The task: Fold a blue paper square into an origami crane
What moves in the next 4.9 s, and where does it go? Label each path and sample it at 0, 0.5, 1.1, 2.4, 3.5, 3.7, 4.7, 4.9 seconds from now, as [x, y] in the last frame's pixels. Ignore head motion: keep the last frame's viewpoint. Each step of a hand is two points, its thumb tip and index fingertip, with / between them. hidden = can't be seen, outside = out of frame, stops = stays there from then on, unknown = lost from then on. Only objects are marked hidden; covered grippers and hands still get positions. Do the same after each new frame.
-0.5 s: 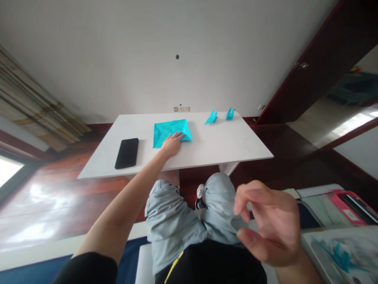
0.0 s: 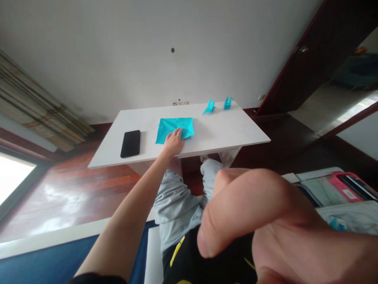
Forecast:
creased blue paper square: [175, 129] [185, 130] [194, 132] [201, 111] [192, 104] stops
left hand: [182, 140]/[184, 131] [187, 143]/[190, 134] [184, 144]/[184, 133] [187, 108]/[180, 117] [179, 105]/[174, 103] [182, 110]/[178, 103] [187, 102]/[181, 106] [187, 103]/[180, 101]

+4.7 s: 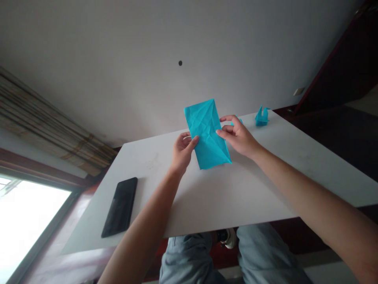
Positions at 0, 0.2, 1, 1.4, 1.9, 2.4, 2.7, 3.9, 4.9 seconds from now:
creased blue paper square: [207, 135] [210, 136] [213, 142] [213, 140] [211, 151] [207, 148] [207, 148] [211, 147] [206, 146]
left hand: [199, 136]/[192, 137] [198, 136]/[189, 130] [205, 141]/[192, 129] [201, 137]/[198, 131] [204, 142]/[199, 140] [205, 142]/[198, 143] [204, 143]/[198, 134] [195, 144]/[202, 142] [195, 140]/[188, 147]
right hand: [213, 131]/[217, 123] [214, 131]/[214, 122] [217, 129]/[226, 132] [217, 126]/[221, 124] [213, 132]/[214, 136] [217, 131]/[219, 115] [217, 139]/[212, 128] [236, 126]/[228, 134] [223, 137]/[218, 127]

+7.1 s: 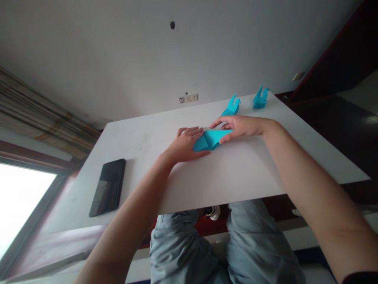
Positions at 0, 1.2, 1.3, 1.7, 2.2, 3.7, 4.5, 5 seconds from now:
creased blue paper square: [210, 140] [206, 135] [206, 135] [206, 131] [202, 129] [202, 137] stops
left hand: [208, 152]/[206, 133] [207, 146]/[206, 137] [206, 145]/[206, 137] [200, 140]/[203, 130] [197, 133]/[200, 129] [200, 147]/[201, 130] [193, 135]/[197, 135] [190, 136]/[190, 135]
right hand: [217, 144]/[208, 130] [205, 137]/[206, 129] [206, 136]/[207, 128] [211, 129]/[204, 123] [204, 130]/[195, 119] [213, 141]/[202, 137] [206, 141]/[202, 135] [208, 132]/[206, 132]

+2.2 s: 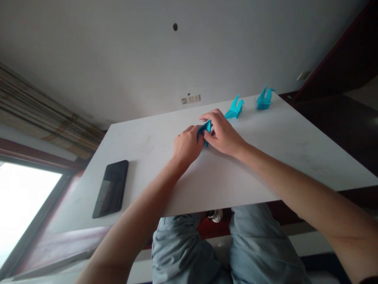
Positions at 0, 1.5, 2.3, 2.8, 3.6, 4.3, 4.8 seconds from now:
creased blue paper square: [205, 131] [204, 139] [203, 140] [204, 140] [205, 136] stops
left hand: [199, 134]/[203, 130] [202, 149]/[204, 131] [196, 136]/[199, 136] [192, 137]/[193, 137] [198, 130]/[190, 127] [200, 137]/[202, 133] [199, 140]/[201, 135]
right hand: [207, 132]/[197, 121] [216, 142]/[204, 138] [209, 142]/[205, 136] [211, 133]/[209, 134] [210, 130]/[208, 122] [208, 137]/[206, 119] [210, 130]/[210, 133]

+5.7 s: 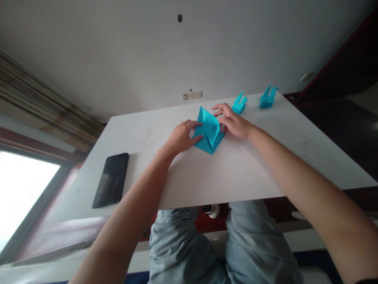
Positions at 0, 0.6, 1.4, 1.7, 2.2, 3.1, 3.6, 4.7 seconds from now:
creased blue paper square: [208, 132] [208, 137] [205, 141] [206, 142] [207, 143] [208, 124] [201, 122] [204, 123]
left hand: [200, 136]/[202, 125] [205, 145]/[206, 121] [192, 134]/[199, 133] [202, 139]/[199, 136] [207, 150]/[201, 130] [203, 125]/[199, 118] [195, 110]/[197, 116] [201, 131]/[197, 115]
right hand: [215, 122]/[209, 114] [213, 132]/[207, 122] [215, 137]/[209, 135] [211, 138]/[209, 135] [209, 139]/[214, 133] [205, 117]/[208, 112] [202, 126]/[200, 116] [210, 135]/[206, 119]

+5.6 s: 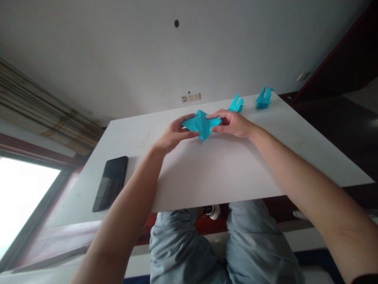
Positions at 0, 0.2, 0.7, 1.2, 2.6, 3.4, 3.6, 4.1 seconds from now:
creased blue paper square: [201, 125] [200, 122] [203, 131] [203, 137] [202, 132] [204, 131] [207, 134] [209, 135]
left hand: [199, 135]/[196, 116] [197, 130]/[196, 115] [202, 132]/[201, 126] [201, 131]/[200, 128] [190, 130]/[188, 127] [192, 131]/[198, 123] [198, 135]/[201, 130] [206, 145]/[206, 130]
right hand: [207, 132]/[205, 120] [209, 126]/[210, 122] [210, 119]/[217, 120] [206, 134]/[201, 125] [209, 136]/[203, 117] [205, 134]/[204, 116] [203, 131]/[206, 120] [214, 134]/[210, 131]

